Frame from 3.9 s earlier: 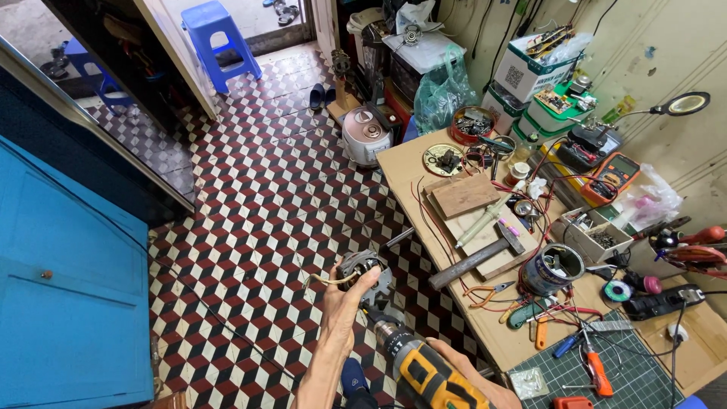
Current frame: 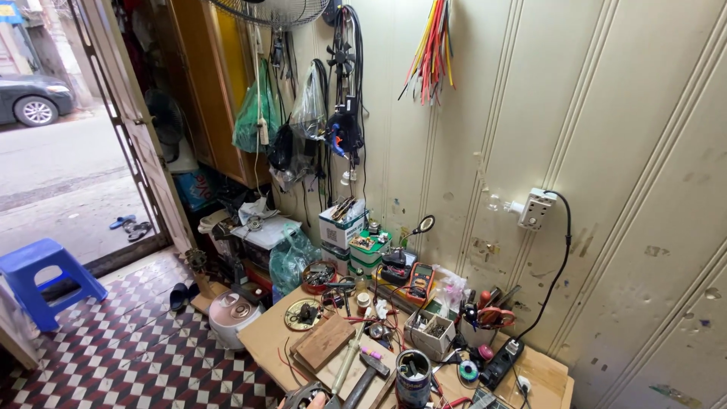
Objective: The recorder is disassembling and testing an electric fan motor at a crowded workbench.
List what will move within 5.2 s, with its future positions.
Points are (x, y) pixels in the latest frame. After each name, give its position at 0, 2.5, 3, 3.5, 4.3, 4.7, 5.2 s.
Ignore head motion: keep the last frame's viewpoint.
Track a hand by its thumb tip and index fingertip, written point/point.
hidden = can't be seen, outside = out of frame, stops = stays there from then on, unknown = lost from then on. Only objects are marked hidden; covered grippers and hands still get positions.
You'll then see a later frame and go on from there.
gray electric fan motor: hidden (275, 299) (294, 281) (290, 267) (274, 267) (285, 271) (281, 269)
yellow and black cordless drill: hidden hidden hidden (383, 331) (400, 339) (397, 327) (397, 327)

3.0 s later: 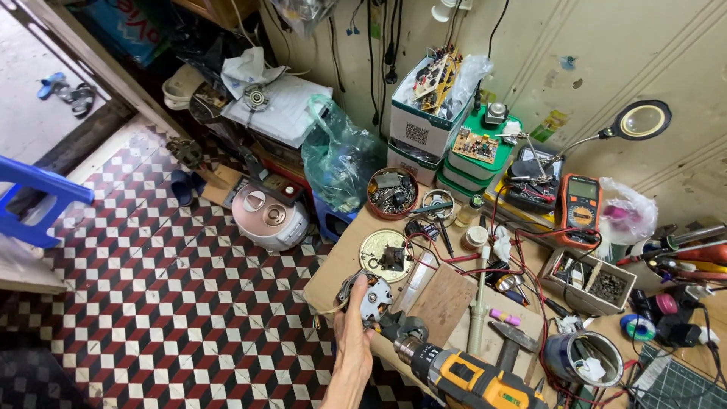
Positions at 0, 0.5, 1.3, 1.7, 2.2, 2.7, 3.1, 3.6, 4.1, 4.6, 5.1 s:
gray electric fan motor: (374, 300) (354, 265) (326, 267) (348, 275) (336, 263) (334, 259) (315, 266) (295, 283) (295, 289) (297, 294) (299, 301)
yellow and black cordless drill: hidden (547, 386) (513, 328) (524, 335) stops
small black boxy motor part: (393, 258) (393, 258) (393, 258) (393, 258) (393, 258) (393, 258) (393, 258) (402, 262) (409, 260) (404, 248) (404, 248)
left hand: (361, 284)/(364, 290) (344, 244)/(350, 252) (315, 245)/(321, 252) (341, 258)/(337, 266) (331, 245)/(320, 259) (330, 242)/(319, 255) (313, 246)/(304, 258) (289, 263)/(290, 269) (286, 270)/(288, 274) (293, 274)/(283, 283) (295, 318)/(298, 283)

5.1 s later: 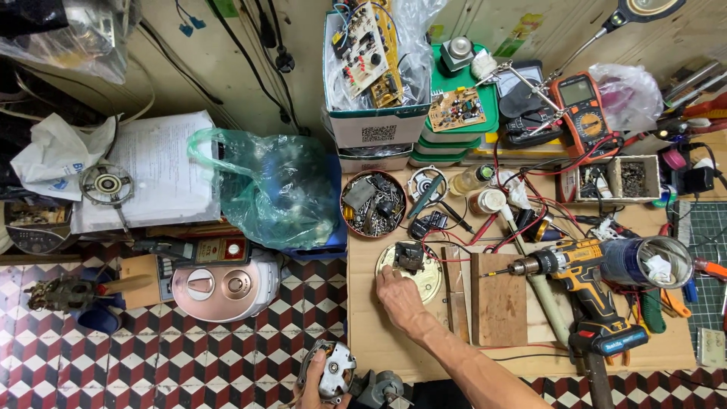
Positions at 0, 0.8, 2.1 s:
gray electric fan motor: (334, 370) (389, 327) (437, 305)
left hand: (342, 388)/(321, 355) (372, 310)/(379, 304) (421, 291)/(422, 278)
right hand: (401, 286)/(393, 281) (433, 353)/(435, 339) (588, 343)/(596, 322)

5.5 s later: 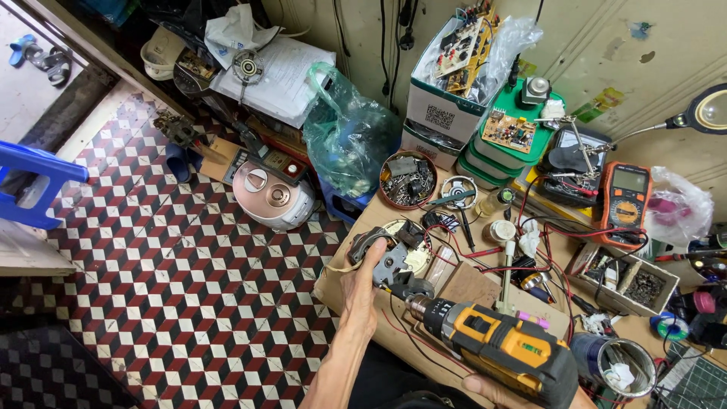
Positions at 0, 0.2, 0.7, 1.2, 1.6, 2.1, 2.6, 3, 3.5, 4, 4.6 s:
gray electric fan motor: (385, 260) (386, 261) (377, 262) (376, 265) (374, 265) (376, 273) (383, 284) (381, 281) (376, 279) (431, 289) (520, 288)
yellow and black cordless drill: hidden (498, 341) (478, 342) (469, 342) (463, 341) (458, 355) (447, 368) (551, 337) (536, 317) (580, 314) (580, 314)
left hand: (380, 248)/(369, 239) (383, 248)/(375, 241) (376, 248)/(372, 249) (374, 249)/(376, 256) (373, 251)/(374, 260) (376, 261)/(368, 257) (389, 269)/(373, 259) (378, 268)/(362, 258) (366, 264)/(370, 261) (449, 291)/(403, 261) (457, 270)/(461, 255)

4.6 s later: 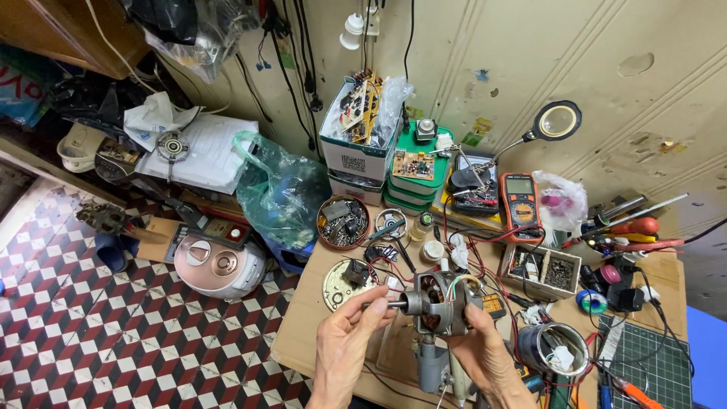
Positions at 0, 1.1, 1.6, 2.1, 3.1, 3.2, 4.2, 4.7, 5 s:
gray electric fan motor: (441, 303) (412, 317) (399, 320) (400, 326) (401, 329) (403, 327) (398, 331) stops
left hand: (376, 301)/(382, 286) (343, 299)/(350, 337) (329, 314)/(351, 327) (333, 320)/(350, 324) (331, 315)/(344, 334) (331, 315)/(346, 322) (327, 325)/(339, 328) (328, 323)/(340, 318) (326, 322)/(332, 331)
right hand: (471, 309)/(449, 296) (421, 356)/(431, 281) (407, 351)/(415, 292) (413, 344)/(413, 296) (416, 346)/(414, 305) (419, 342)/(412, 304) (411, 344)/(414, 307) (412, 347)/(413, 311) (408, 351)/(411, 309)

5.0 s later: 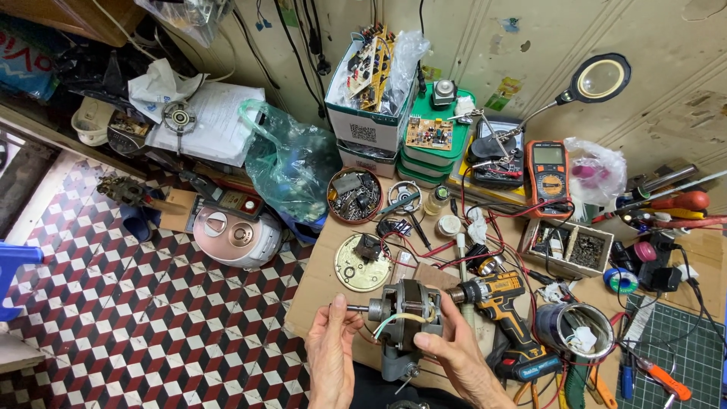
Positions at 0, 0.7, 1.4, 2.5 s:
gray electric fan motor: (408, 316) (390, 318) (394, 315) (352, 300)
left hand: (336, 301)/(343, 310) (336, 309)/(348, 305) (316, 307)/(330, 291) (330, 316)/(347, 294)
right hand: (421, 336)/(425, 290) (375, 352)/(409, 275) (406, 326)/(403, 290) (412, 354)/(419, 308)

